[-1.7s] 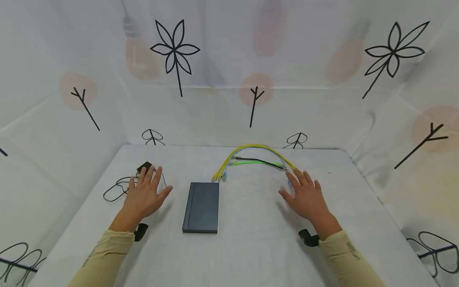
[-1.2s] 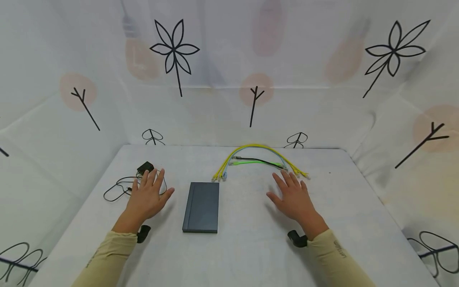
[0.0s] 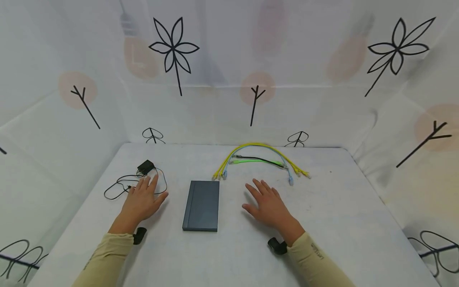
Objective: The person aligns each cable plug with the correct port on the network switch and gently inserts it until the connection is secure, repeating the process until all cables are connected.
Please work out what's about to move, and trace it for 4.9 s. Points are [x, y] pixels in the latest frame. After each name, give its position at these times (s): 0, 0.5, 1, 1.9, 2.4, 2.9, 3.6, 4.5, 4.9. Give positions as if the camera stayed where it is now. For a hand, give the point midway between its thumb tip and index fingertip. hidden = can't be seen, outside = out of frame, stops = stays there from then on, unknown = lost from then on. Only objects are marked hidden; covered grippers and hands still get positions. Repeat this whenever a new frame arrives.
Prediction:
left hand: [167, 185] [162, 187] [157, 188] [142, 193] [135, 197] [137, 196] [135, 196] [134, 194] [136, 189]
right hand: [251, 196] [243, 203] [236, 207] [228, 212] [227, 213] [224, 215] [217, 218] [207, 220] [206, 217]

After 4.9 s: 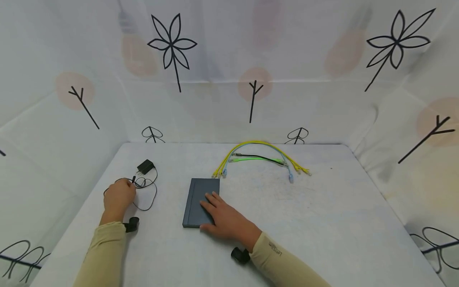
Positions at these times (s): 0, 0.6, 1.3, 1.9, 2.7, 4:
left hand: [135, 188] [147, 184] [161, 187] [161, 188] [163, 190] [175, 200]
right hand: [206, 215] [208, 216] [204, 216] [196, 215] [197, 212] unknown

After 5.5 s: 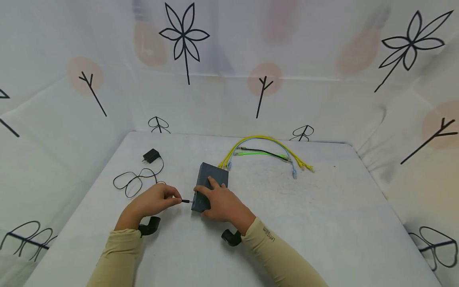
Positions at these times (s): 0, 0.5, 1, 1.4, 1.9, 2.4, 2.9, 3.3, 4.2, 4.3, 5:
left hand: [187, 203] [188, 203] [188, 204] [189, 205] [189, 204] [189, 203] [189, 203] [188, 206] [190, 210] stops
right hand: [203, 202] [203, 202] [204, 202] [204, 202] [204, 202] [203, 202] [203, 202] [202, 203] [207, 208] [210, 208] [211, 207]

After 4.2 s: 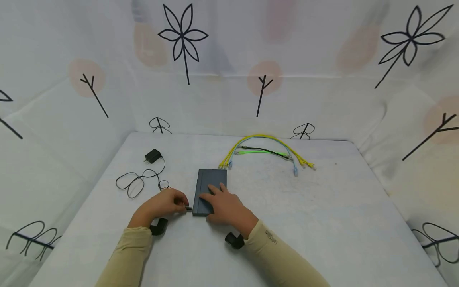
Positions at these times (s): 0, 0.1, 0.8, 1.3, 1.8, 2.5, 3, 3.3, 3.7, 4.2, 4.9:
dark gray network switch: [210, 192] [210, 193] [210, 193] [210, 193] [210, 194] [210, 194] [210, 194] [210, 193] [209, 193] [206, 193] [201, 190]

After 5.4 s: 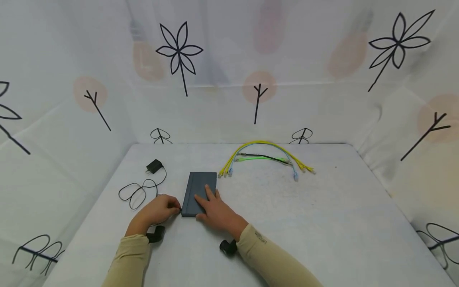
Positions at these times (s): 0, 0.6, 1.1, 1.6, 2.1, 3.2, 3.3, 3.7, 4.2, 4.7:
left hand: [185, 211] [185, 207] [187, 204] [201, 193] [218, 196] stops
right hand: [201, 207] [202, 204] [208, 202] [211, 202] [216, 203] [217, 204] [217, 204] [218, 200] [225, 191] [232, 179]

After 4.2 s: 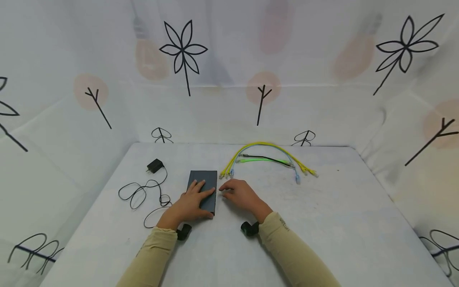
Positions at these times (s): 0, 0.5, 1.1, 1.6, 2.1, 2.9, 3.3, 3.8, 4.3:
light blue ethernet cable: [265, 145] [265, 145] [265, 145] [265, 145] [264, 145] [265, 145] [265, 147] [267, 148] [280, 157]
right hand: [227, 193] [234, 181] [240, 173] [240, 171] [240, 172] [240, 173] [239, 176] [236, 170] [239, 153]

